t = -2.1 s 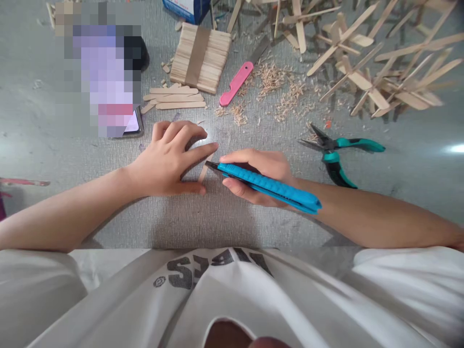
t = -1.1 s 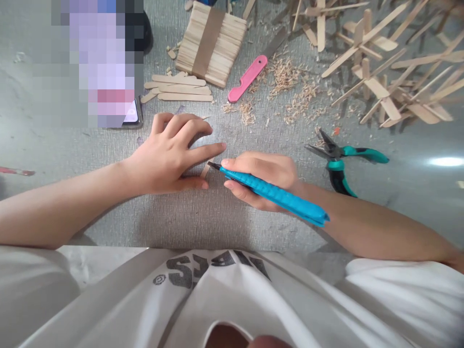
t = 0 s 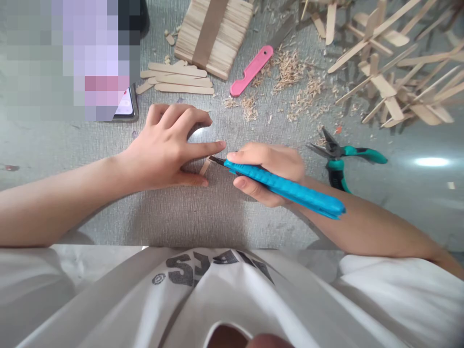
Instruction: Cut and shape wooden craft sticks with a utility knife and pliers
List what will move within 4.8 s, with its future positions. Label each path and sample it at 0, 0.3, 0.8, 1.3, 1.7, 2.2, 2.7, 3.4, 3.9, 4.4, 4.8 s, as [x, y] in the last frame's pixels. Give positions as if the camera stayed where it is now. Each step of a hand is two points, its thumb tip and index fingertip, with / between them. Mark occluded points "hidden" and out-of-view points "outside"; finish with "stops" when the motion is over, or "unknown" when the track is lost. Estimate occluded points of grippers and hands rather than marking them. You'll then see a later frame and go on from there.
blue utility knife: [280, 187] [274, 188] [274, 191] [278, 191] [277, 194] [271, 190] [275, 190] [279, 200] [274, 193] [275, 188] [280, 187]
right hand: [234, 185]/[226, 166] [228, 188]/[220, 169] [225, 182]/[217, 173] [226, 181]/[217, 176] [232, 186]/[223, 172] [226, 184]/[220, 171] [224, 181]/[217, 173] [234, 188]/[223, 176] [231, 182]/[221, 174] [228, 180]/[218, 175] [223, 179]/[217, 176]

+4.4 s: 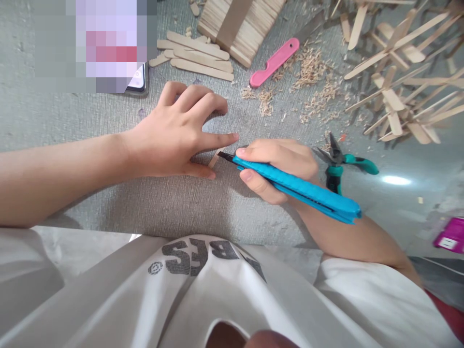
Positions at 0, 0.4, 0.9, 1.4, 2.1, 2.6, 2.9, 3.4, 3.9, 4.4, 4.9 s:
blue utility knife: [291, 185] [298, 184] [300, 198] [299, 194] [294, 195] [293, 192] [292, 194] [300, 186] [299, 188] stops
wooden craft stick: [217, 156] [217, 155] [217, 154] [223, 143] [221, 153] stops
left hand: [215, 168]/[228, 133] [214, 179]/[235, 139] [215, 170]/[229, 134] [219, 168]/[213, 128] [212, 168]/[239, 142] [211, 170]/[240, 142] [210, 169]/[241, 142] [216, 170]/[238, 138] stops
right hand: [239, 172]/[232, 165] [235, 171]/[230, 167] [248, 177]/[244, 163] [249, 169]/[244, 162] [247, 176]/[243, 162] [243, 175]/[240, 162] [243, 177]/[237, 165] [241, 167]/[235, 165] [248, 168]/[237, 158] [246, 171]/[234, 161] [245, 170]/[236, 163]

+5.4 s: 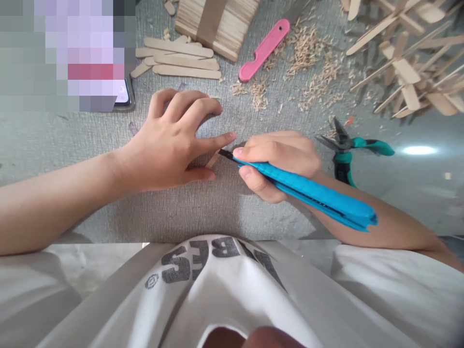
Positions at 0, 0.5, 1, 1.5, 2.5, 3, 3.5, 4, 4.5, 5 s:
blue utility knife: [299, 187] [300, 196] [308, 189] [310, 186] [309, 185] [303, 192] [321, 189] [324, 194] [319, 188] [343, 185]
wooden craft stick: [216, 156] [217, 156] [224, 153] [225, 152] [224, 152] [223, 151] [230, 132] [236, 122] [225, 128] [231, 126]
left hand: [215, 174]/[233, 137] [217, 179]/[234, 141] [217, 174]/[219, 139] [217, 207]/[239, 163] [218, 205]/[235, 166] [217, 202]/[233, 166] [221, 150]/[212, 139] [260, 133]/[238, 143] [233, 139]/[228, 142] [247, 142]/[232, 150]
right hand: [239, 170]/[232, 169] [244, 175]/[237, 166] [249, 165]/[244, 159] [250, 162]/[245, 155] [246, 165]/[236, 159] [248, 166]/[238, 163] [266, 170]/[272, 149] [266, 175]/[289, 145] [259, 170]/[273, 135] [272, 171]/[302, 137]

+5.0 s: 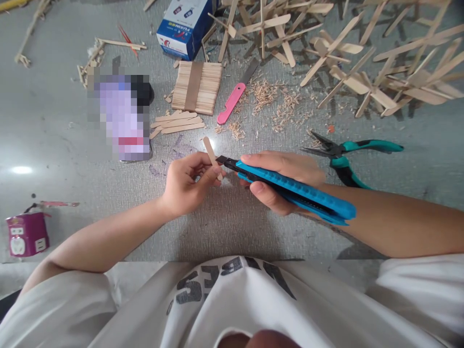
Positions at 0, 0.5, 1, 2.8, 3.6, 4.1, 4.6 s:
blue utility knife: [289, 189] [288, 181] [291, 177] [287, 176] [285, 179] [276, 194] [290, 194]
left hand: [226, 166]/[220, 173] [229, 166]/[218, 174] [227, 165]/[216, 172] [228, 164]/[221, 154] [227, 164]/[221, 155] [222, 167]/[220, 160] [221, 171]/[222, 168]
right hand: [247, 186]/[238, 162] [247, 185]/[237, 158] [248, 178]/[238, 148] [247, 176]/[239, 149] [246, 180]/[238, 154] [237, 183]/[230, 166] [246, 184]/[237, 168]

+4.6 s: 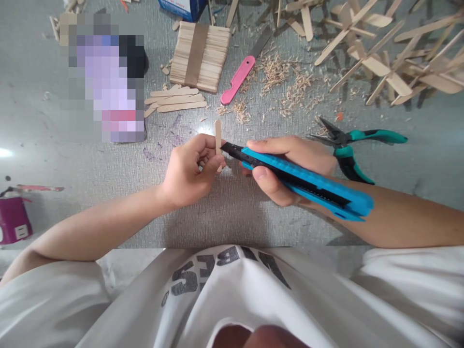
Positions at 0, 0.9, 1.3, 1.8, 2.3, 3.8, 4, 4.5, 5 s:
blue utility knife: [299, 180] [299, 162] [302, 148] [300, 157] [290, 166] hidden [272, 184] [268, 183] [267, 184]
wooden craft stick: [218, 145] [217, 138] [218, 138] [216, 135] [214, 135] [208, 130] stops
left hand: [223, 156]/[224, 152] [231, 150]/[225, 140] [232, 151]/[225, 144] [232, 148]/[225, 134] [229, 147]/[222, 135] [225, 139]/[206, 146] [225, 139]/[209, 142] stops
right hand: [250, 169]/[241, 152] [252, 168]/[251, 135] [261, 148]/[255, 121] [254, 152]/[247, 129] [242, 166]/[242, 131] unknown

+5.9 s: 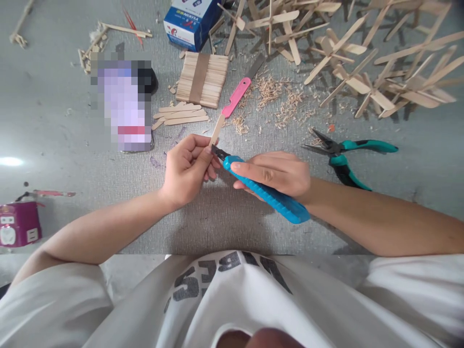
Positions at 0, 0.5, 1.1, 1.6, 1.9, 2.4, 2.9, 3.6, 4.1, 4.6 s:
blue utility knife: [262, 188] [258, 184] [253, 187] [258, 187] [260, 189] [258, 190] [257, 190] [254, 189] [258, 195] [314, 178]
wooden craft stick: [214, 139] [213, 136] [211, 138] [213, 138] [213, 139] [212, 140] [212, 140] [211, 138] [224, 145] [223, 163]
left hand: [227, 143]/[214, 149] [227, 139]/[213, 150] [223, 139]/[210, 151] [225, 144]/[212, 150] [226, 143]/[212, 151] [227, 142]/[208, 154] [229, 143]/[207, 155] [221, 144]/[207, 156] [218, 153]/[217, 159] [213, 155]/[221, 148]
right hand: [233, 183]/[225, 170] [233, 177]/[224, 172] [234, 179]/[225, 177] [233, 183]/[224, 174] [234, 184]/[225, 174] [233, 184]/[223, 177] [232, 187]/[223, 179] [238, 185]/[222, 185] [239, 189]/[229, 188] [257, 176]/[247, 169]

